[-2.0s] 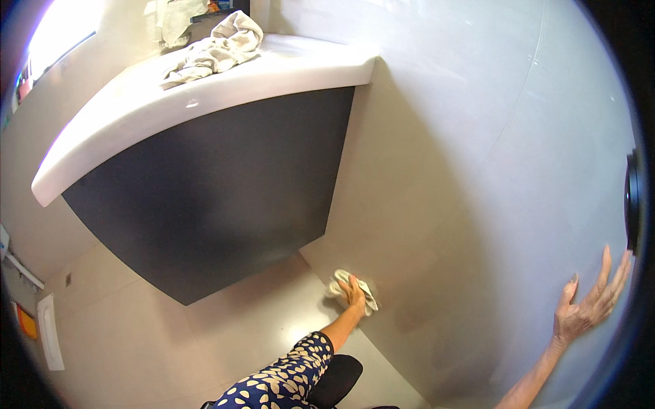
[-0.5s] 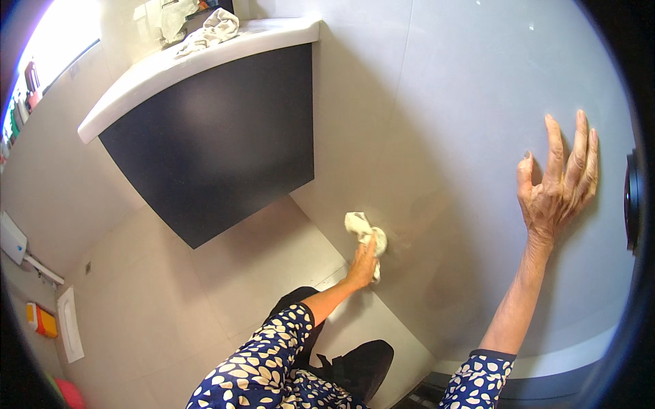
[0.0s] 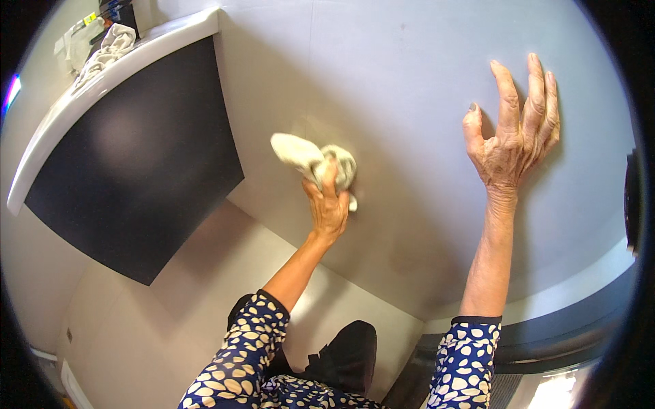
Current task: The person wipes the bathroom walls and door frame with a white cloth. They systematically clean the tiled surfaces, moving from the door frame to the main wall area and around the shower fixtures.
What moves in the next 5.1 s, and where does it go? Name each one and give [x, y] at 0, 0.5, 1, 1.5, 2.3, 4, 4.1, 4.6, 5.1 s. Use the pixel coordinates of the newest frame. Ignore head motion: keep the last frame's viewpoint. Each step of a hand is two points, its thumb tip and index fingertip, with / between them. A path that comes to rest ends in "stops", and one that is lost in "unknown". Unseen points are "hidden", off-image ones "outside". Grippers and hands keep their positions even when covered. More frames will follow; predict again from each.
cream terry towel: [319, 164] [345, 221] [319, 226] [293, 270] [151, 31] [172, 25] stops
thin white cloth: [107, 51] [107, 51] [107, 51] [153, 21] [379, 74] [451, 131] [443, 126] [413, 135] [410, 141]
left hand: [339, 191]/[332, 163] [344, 211]/[340, 196] [329, 224]/[307, 212] [290, 279]/[285, 262] [135, 49]/[136, 7] [243, 27]/[242, 17] [343, 89]/[336, 60] [409, 125]/[409, 125] [404, 130]/[412, 140]
right hand: [484, 105]/[492, 66] [469, 137]/[485, 101] [322, 177]/[314, 160] [173, 24]/[176, 25] [410, 67]/[386, 58] [496, 107]/[487, 99] [487, 112]/[478, 101] [461, 149]/[452, 143] [439, 154]/[436, 152]

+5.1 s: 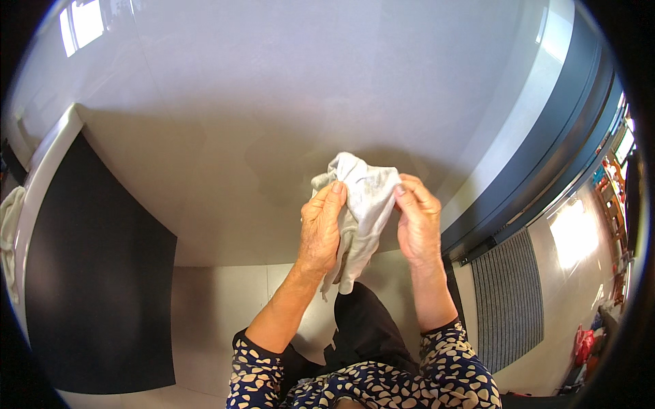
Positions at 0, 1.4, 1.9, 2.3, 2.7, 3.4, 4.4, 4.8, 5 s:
thin white cloth: [358, 204] [343, 101] [426, 88] [333, 74] [412, 38] outside [363, 80] [423, 148] [419, 162]
left hand: [339, 185]/[353, 188] [270, 99]/[281, 88] [251, 122]/[214, 92] [251, 120]/[210, 90] [245, 125]/[207, 96] [247, 121]/[206, 92] [243, 120]/[202, 91] [241, 120]/[201, 91] [250, 119]/[210, 89]
right hand: [398, 188]/[393, 185] [307, 101]/[305, 54] [452, 49]/[475, 34] [287, 78]/[285, 37] [378, 26]/outside outside [360, 68]/[360, 33] [443, 134]/[473, 128] [440, 155]/[470, 157]

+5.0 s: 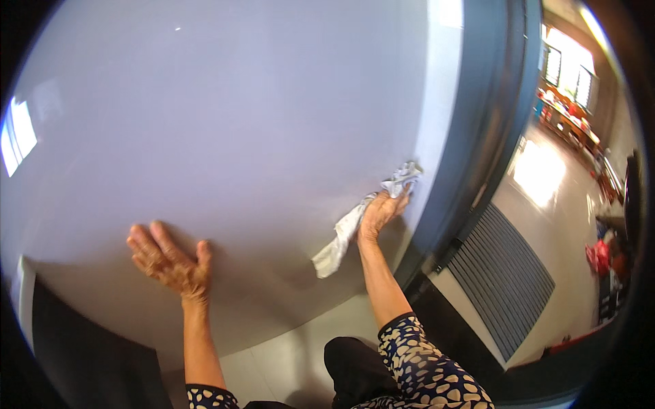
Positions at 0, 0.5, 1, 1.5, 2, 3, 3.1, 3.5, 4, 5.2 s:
thin white cloth: [366, 208] [227, 142] [202, 234] [179, 228] [181, 257] [191, 261] [189, 259] [199, 268] [277, 286] [215, 293]
left hand: [202, 240]/[155, 223] [223, 279]/[181, 265] [243, 342]/[230, 334] [247, 356]/[233, 350] [295, 358]/[276, 353] [342, 359]/[323, 354] [346, 358]/[326, 353] [346, 365]/[318, 357] [337, 408]/[291, 396] [354, 364]/[329, 360]
right hand: [383, 193]/[411, 182] [237, 123]/[234, 80] [194, 245]/[171, 239] [168, 205]/[141, 200] [175, 270]/[149, 263] [172, 262]/[150, 247] [181, 275]/[161, 259] [204, 285]/[181, 275] [279, 295]/[257, 298] [226, 306]/[202, 304]

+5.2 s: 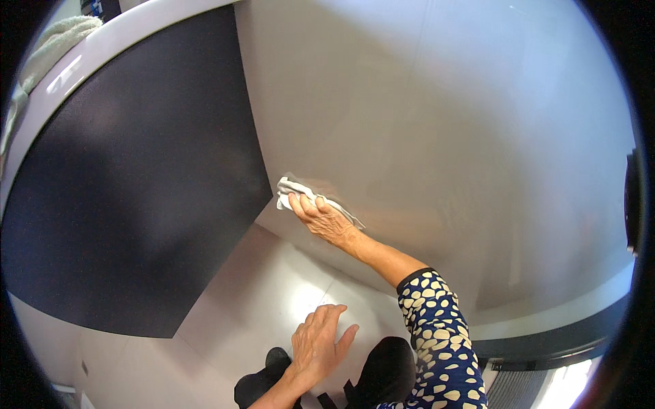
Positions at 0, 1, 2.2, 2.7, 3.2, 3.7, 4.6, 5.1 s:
thin white cloth: [311, 198] [319, 184] [311, 189] [327, 215] [320, 210] [258, 177] [335, 221] [324, 213]
left hand: [353, 330]/[342, 310] [317, 318]/[304, 300] [280, 285]/[271, 271] [379, 315]/[362, 296] [292, 291]/[283, 279] [224, 257]/[226, 248] [224, 263]/[229, 254] [232, 272]/[237, 263]
right hand: [310, 214]/[295, 197] [314, 201]/[313, 186] [308, 203]/[296, 191] [332, 229]/[311, 219] [314, 222]/[310, 207] [259, 187]/[246, 173] [335, 218]/[352, 220] [324, 213]/[337, 213]

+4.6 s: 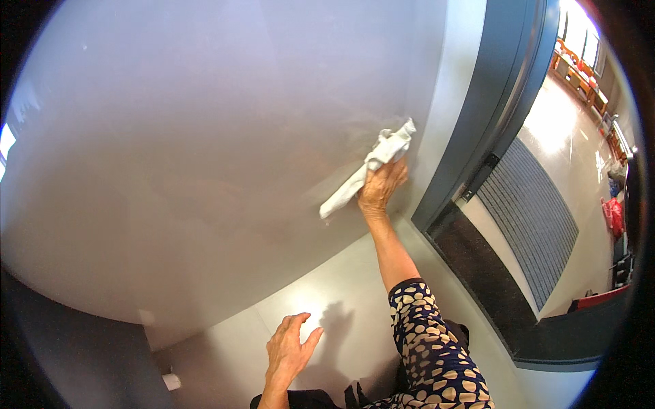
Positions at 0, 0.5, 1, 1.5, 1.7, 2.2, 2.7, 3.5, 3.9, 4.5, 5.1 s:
thin white cloth: [370, 166] [363, 162] [385, 191] [379, 191] [364, 159] [383, 176] [378, 207] [376, 191] [375, 217] [356, 169] [375, 187]
left hand: [321, 331]/[307, 318] [324, 329]/[312, 318] [330, 332]/[318, 320] [339, 326]/[325, 312] [347, 324]/[331, 309] [343, 335]/[328, 320] [340, 334]/[327, 317] [349, 331]/[335, 314] [343, 340]/[328, 322] [360, 330]/[341, 311] [355, 340]/[337, 321]
right hand: [364, 164]/[391, 147] [359, 166]/[385, 146] [383, 185]/[403, 180] [381, 186]/[396, 185] [352, 172]/[378, 152] [383, 170]/[400, 163] [380, 202]/[396, 195] [368, 195]/[386, 180] [377, 206]/[384, 202] [343, 185]/[361, 160] [370, 186]/[392, 169]

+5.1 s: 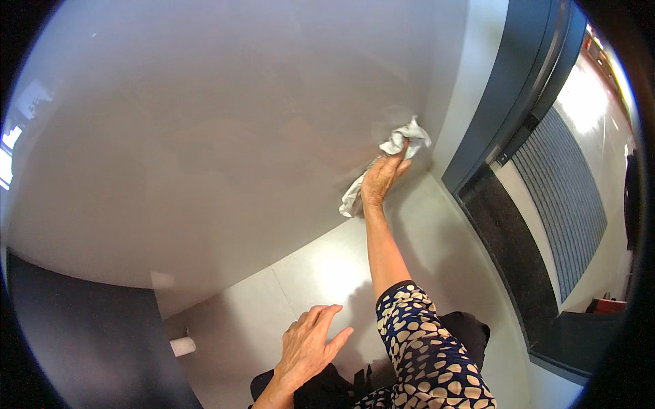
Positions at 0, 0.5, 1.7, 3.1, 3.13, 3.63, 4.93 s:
thin white cloth: [389, 158] [366, 207] [379, 172] [341, 180] [338, 178] [253, 244] [288, 283]
left hand: [352, 331]/[337, 309] [346, 338]/[330, 316] [351, 344]/[333, 320] [362, 342]/[345, 314] [363, 341]/[346, 313] [362, 338]/[344, 311] [369, 353]/[356, 330]
right hand: [384, 158]/[407, 138] [381, 191]/[395, 188] [382, 161]/[403, 156] [331, 180]/[357, 162] [323, 184]/[348, 164] [246, 256]/[243, 255] [305, 289]/[285, 279]

